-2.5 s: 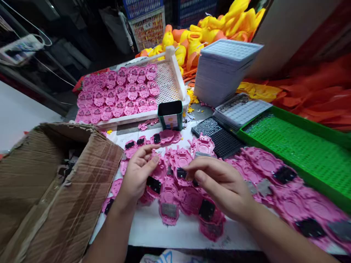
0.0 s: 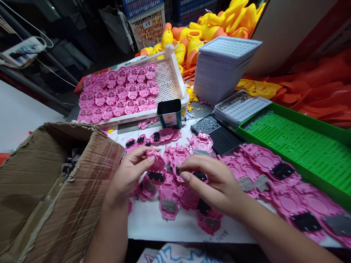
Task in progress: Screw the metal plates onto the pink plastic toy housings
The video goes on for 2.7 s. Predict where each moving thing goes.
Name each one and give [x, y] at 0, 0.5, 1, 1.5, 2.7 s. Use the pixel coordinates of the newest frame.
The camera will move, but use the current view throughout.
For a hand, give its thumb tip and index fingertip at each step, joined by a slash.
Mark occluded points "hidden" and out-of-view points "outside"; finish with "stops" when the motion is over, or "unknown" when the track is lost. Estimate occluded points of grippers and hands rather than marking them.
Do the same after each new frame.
pink toy housing with black plate: [156, 169] [161, 183] [160, 184] [194, 229] outside
left hand: [158, 157]/[158, 152] [162, 170]/[157, 167] [158, 180]/[158, 174] [193, 210]/[189, 205] outside

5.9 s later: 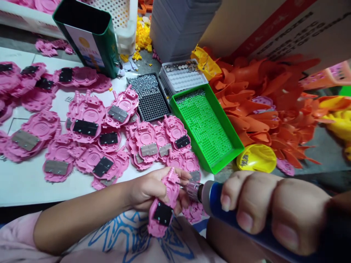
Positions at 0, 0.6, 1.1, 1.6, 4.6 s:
pink toy housing with black plate: [165, 203] [162, 202] [162, 195] [167, 195] [168, 215]
blue electric screwdriver: hidden [322, 157] [320, 141] [322, 138] outside
left hand: [170, 204]/[188, 178] [169, 202]/[176, 180] [175, 194]/[180, 180] [182, 187]/[184, 176] [181, 194]/[194, 189]

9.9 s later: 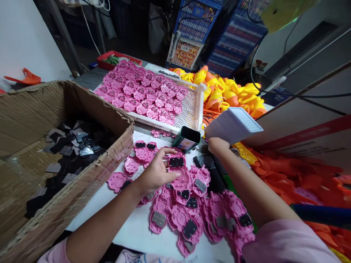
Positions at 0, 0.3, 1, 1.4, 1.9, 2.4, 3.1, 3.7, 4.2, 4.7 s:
pink toy housing with black plate: [179, 172] [179, 175] [189, 177] [195, 179] [197, 181] [196, 183] [195, 187] [203, 223] [192, 217] [194, 218]
left hand: [182, 175]/[177, 154] [183, 178]/[178, 153] [188, 166]/[177, 161] [196, 177]/[189, 166] [197, 181]/[191, 169] [196, 182]/[190, 171] [196, 191]/[193, 179] [190, 216]/[198, 201] [184, 221]/[194, 207] [183, 220]/[194, 206]

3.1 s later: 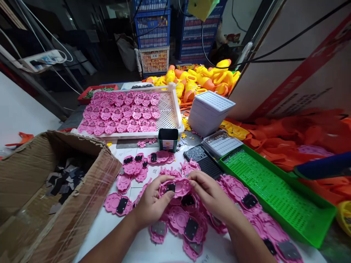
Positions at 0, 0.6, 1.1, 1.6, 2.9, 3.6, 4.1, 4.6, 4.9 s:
pink toy housing with black plate: [175, 188] [170, 223] [165, 220] [166, 220] [171, 197] [173, 199] [175, 202] [173, 203] [172, 204]
left hand: [174, 191]/[174, 180] [156, 219]/[170, 202] [159, 226]/[168, 209] [156, 225]/[169, 207] [177, 189]/[174, 178] [176, 187]/[175, 183] [174, 184]/[177, 183] [175, 185]/[183, 186] [172, 185]/[182, 186]
right hand: [190, 180]/[188, 186] [156, 165]/[158, 165] [149, 154]/[150, 148] [153, 151]/[154, 145] [188, 183]/[189, 181] [181, 185]/[178, 183] [181, 186]/[175, 183] [181, 198]/[176, 194] [180, 199]/[175, 195]

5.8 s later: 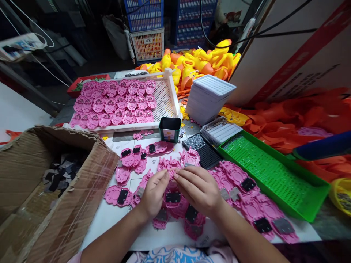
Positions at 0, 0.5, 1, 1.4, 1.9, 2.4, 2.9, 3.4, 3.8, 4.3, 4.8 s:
pink toy housing with black plate: [173, 192] [172, 194] [173, 195] [172, 196] [171, 201] [171, 196] [162, 207] [169, 202] [150, 184] [143, 180] [155, 195]
left hand: [169, 173]/[177, 178] [169, 175]/[174, 183] [169, 175]/[167, 191] [169, 175]/[166, 190] [167, 176]/[165, 192] [173, 182]/[177, 183] [160, 188]/[165, 193] [170, 181]/[172, 186] [148, 167]/[149, 158] [145, 169]/[143, 155] [155, 188]/[156, 180]
right hand: [179, 183]/[172, 178] [176, 183]/[175, 178] [176, 183]/[174, 178] [176, 184]/[174, 178] [175, 186]/[176, 180] [175, 190]/[176, 184] [187, 210]/[178, 194] [182, 206]/[178, 190] [185, 189]/[181, 182] [185, 190]/[181, 186] [186, 192]/[181, 189]

